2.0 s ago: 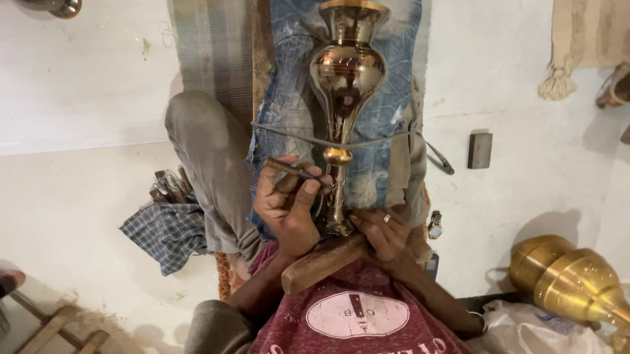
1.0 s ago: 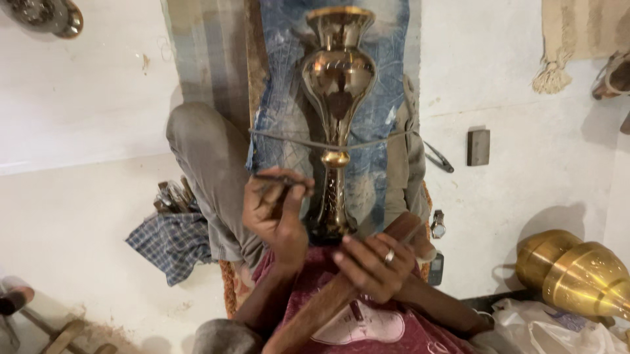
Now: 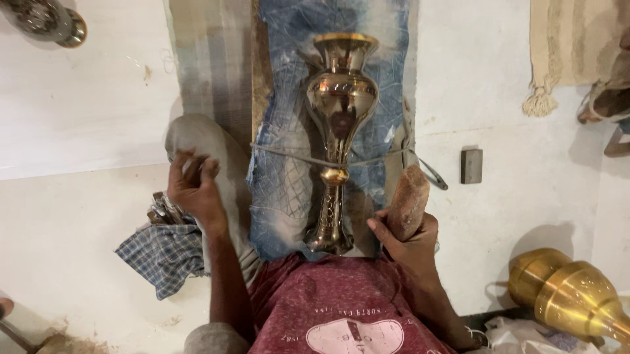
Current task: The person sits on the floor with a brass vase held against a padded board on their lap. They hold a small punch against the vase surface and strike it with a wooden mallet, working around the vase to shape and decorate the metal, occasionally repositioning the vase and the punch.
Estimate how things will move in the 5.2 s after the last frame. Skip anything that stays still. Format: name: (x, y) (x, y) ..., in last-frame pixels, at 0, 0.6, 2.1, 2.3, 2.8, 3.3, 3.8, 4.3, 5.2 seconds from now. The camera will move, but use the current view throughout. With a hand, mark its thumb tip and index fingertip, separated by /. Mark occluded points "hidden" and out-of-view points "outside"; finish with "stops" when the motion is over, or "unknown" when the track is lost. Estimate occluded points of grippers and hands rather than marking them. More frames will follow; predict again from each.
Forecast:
small thin metal punch: (189, 164) (177, 196) (230, 101) stops
wooden stick mallet: (407, 208) (407, 215) (411, 234) stops
dark metal divider compass: (432, 174) (432, 174) (442, 170) (450, 177) (394, 178) (389, 173) (388, 162) (387, 160) (395, 133)
left hand: (209, 158)/(192, 146) (186, 189)/(188, 188) (237, 93)/(232, 76) (235, 78)/(232, 81) (297, 100)/(261, 57) (361, 130)/(300, 68) (365, 128)/(307, 64) (366, 125)/(314, 64) (361, 126)/(312, 66)
right hand: (376, 223)/(381, 219) (397, 238)/(411, 229) (435, 158)/(439, 147) (457, 157)/(450, 145) (381, 173)/(402, 140) (370, 162)/(389, 132) (389, 155)/(396, 137) (378, 153)/(387, 126) (386, 140)/(384, 105)

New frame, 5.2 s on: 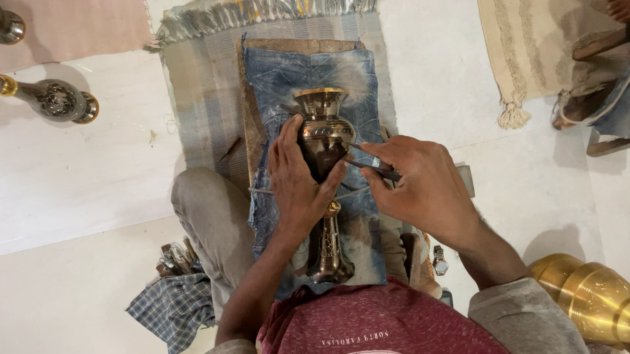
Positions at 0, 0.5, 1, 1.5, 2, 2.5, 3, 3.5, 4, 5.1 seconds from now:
dark polished brass vase with gold rim: (328, 165) (329, 164) (335, 163) (335, 166) (338, 168) (342, 177) (349, 178) (339, 168) (324, 162) (323, 157)
dark metal divider compass: (375, 166) (361, 168) (344, 164) (381, 174) (371, 184) (352, 193) (352, 193) (371, 172) (419, 190) (395, 214)
left hand: (345, 163)/(296, 119) (345, 164)/(298, 119) (345, 163)/(298, 118) (349, 166)/(300, 119) (347, 186)/(298, 121) (354, 179)/(301, 123) (354, 182)/(303, 126) (345, 184)/(300, 119) (311, 102)/(299, 65) (346, 162)/(291, 113)
right hand: (367, 174)/(361, 144) (373, 181)/(365, 155) (354, 171)/(349, 155) (367, 174)/(369, 153) (365, 180)/(361, 190) (356, 209)/(348, 193) (353, 206)/(353, 199) (379, 162)/(398, 168) (410, 180)/(413, 163) (374, 211)/(395, 182)

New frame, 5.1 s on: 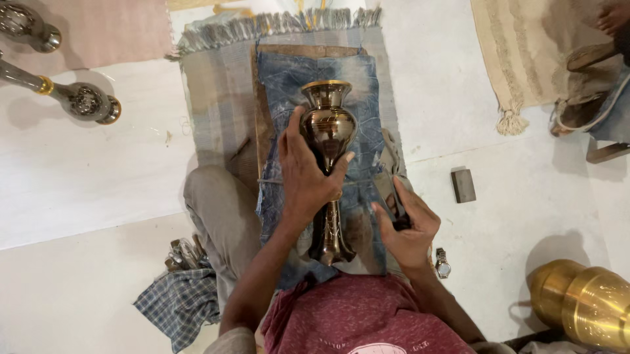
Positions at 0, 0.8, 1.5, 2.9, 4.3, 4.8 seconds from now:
dark metal divider compass: (396, 206) (369, 171) (356, 146) (363, 149) (385, 152) (373, 158)
right hand: (376, 204)/(395, 175) (371, 174)/(370, 156) (384, 156)/(362, 146) (398, 156)/(359, 149) (376, 164)/(373, 139) (383, 169)/(376, 148)

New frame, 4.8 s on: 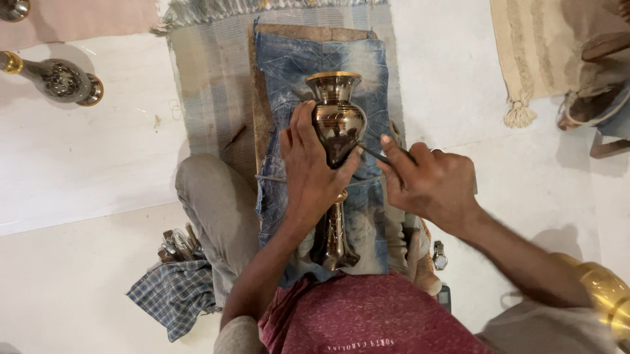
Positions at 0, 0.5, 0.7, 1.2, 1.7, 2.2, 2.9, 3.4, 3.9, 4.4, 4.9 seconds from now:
dark polished brass vase with gold rim: (337, 153) (344, 152) (340, 152) (329, 157) (328, 157) (332, 158) (345, 150) (352, 143) (352, 144) (352, 144) (346, 149)
dark metal divider compass: (381, 155) (407, 167) (402, 196) (384, 195) (371, 183) (375, 181) (360, 148) hidden hidden hidden (392, 148)
left hand: (356, 156)/(311, 103) (363, 153)/(319, 99) (360, 153)/(320, 103) (344, 159)/(305, 109) (342, 159)/(302, 108) (347, 160)/(307, 108) (366, 150)/(304, 110) (369, 147)/(313, 108) (369, 148)/(312, 109) (373, 149)/(313, 109) (370, 152)/(308, 112)
right hand: (391, 167)/(385, 145) (399, 175)/(404, 154) (387, 191)/(399, 173) (371, 194)/(390, 168) (360, 189)/(377, 166) (368, 187)/(380, 165) (417, 154)/(397, 147) (403, 150)/(390, 141) (411, 153)/(393, 142) (410, 155)/(388, 142) (395, 157)/(387, 140)

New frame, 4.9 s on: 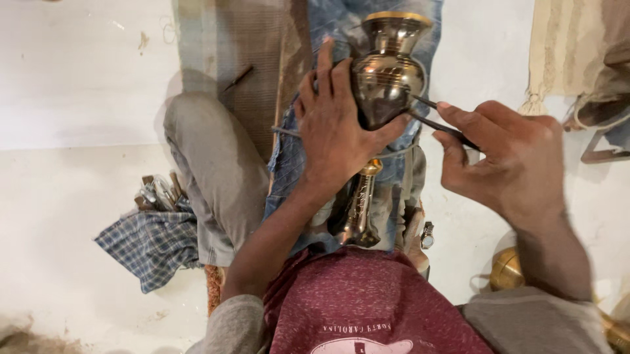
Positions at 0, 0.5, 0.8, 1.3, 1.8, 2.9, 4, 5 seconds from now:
dark polished brass vase with gold rim: (380, 113) (369, 120) (367, 120) (367, 120) (371, 120) (383, 116) (376, 122) (380, 124)
dark metal divider compass: (443, 120) (448, 133) (446, 130) (448, 131) (409, 141) (413, 119) (416, 141) (404, 160)
left hand: (405, 122)/(345, 61) (389, 125)/(338, 64) (390, 126)/(335, 67) (392, 124)/(336, 66) (389, 128)/(345, 56) (416, 118)/(349, 49) (393, 145)/(345, 54) (398, 148)/(345, 58)
right hand: (442, 132)/(440, 110) (433, 139)/(443, 105) (434, 140)/(443, 105) (433, 140)/(443, 106) (419, 157)/(418, 140) (423, 141)/(475, 142) (417, 146)/(411, 165) (402, 164)/(404, 148)

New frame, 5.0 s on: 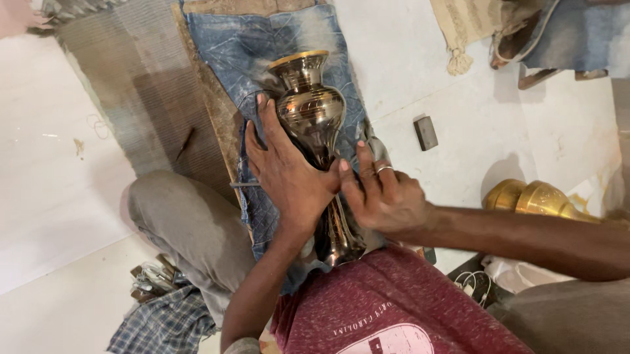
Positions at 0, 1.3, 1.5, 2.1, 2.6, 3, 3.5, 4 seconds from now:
dark polished brass vase with gold rim: (319, 144) (293, 134) (296, 137) (287, 144) (307, 140) (313, 138) (316, 131) (316, 128)
dark metal divider compass: (352, 165) (382, 203) (378, 208) (368, 202) (374, 173) (372, 155) (335, 126) hidden
left hand: (344, 156)/(263, 101) (293, 34)/(288, 43) (275, 42)/(275, 45) (248, 61)/(255, 63) (317, 139)/(252, 99) (332, 134)/(257, 93) (332, 129)/(263, 95) (333, 128)/(263, 92)
right hand: (352, 170)/(349, 155) (379, 210)/(375, 186) (373, 218)/(374, 188) (358, 209)/(366, 177) (359, 171)/(373, 141) (358, 159)/(370, 132) (376, 130)/(361, 125) (373, 132)/(356, 125)

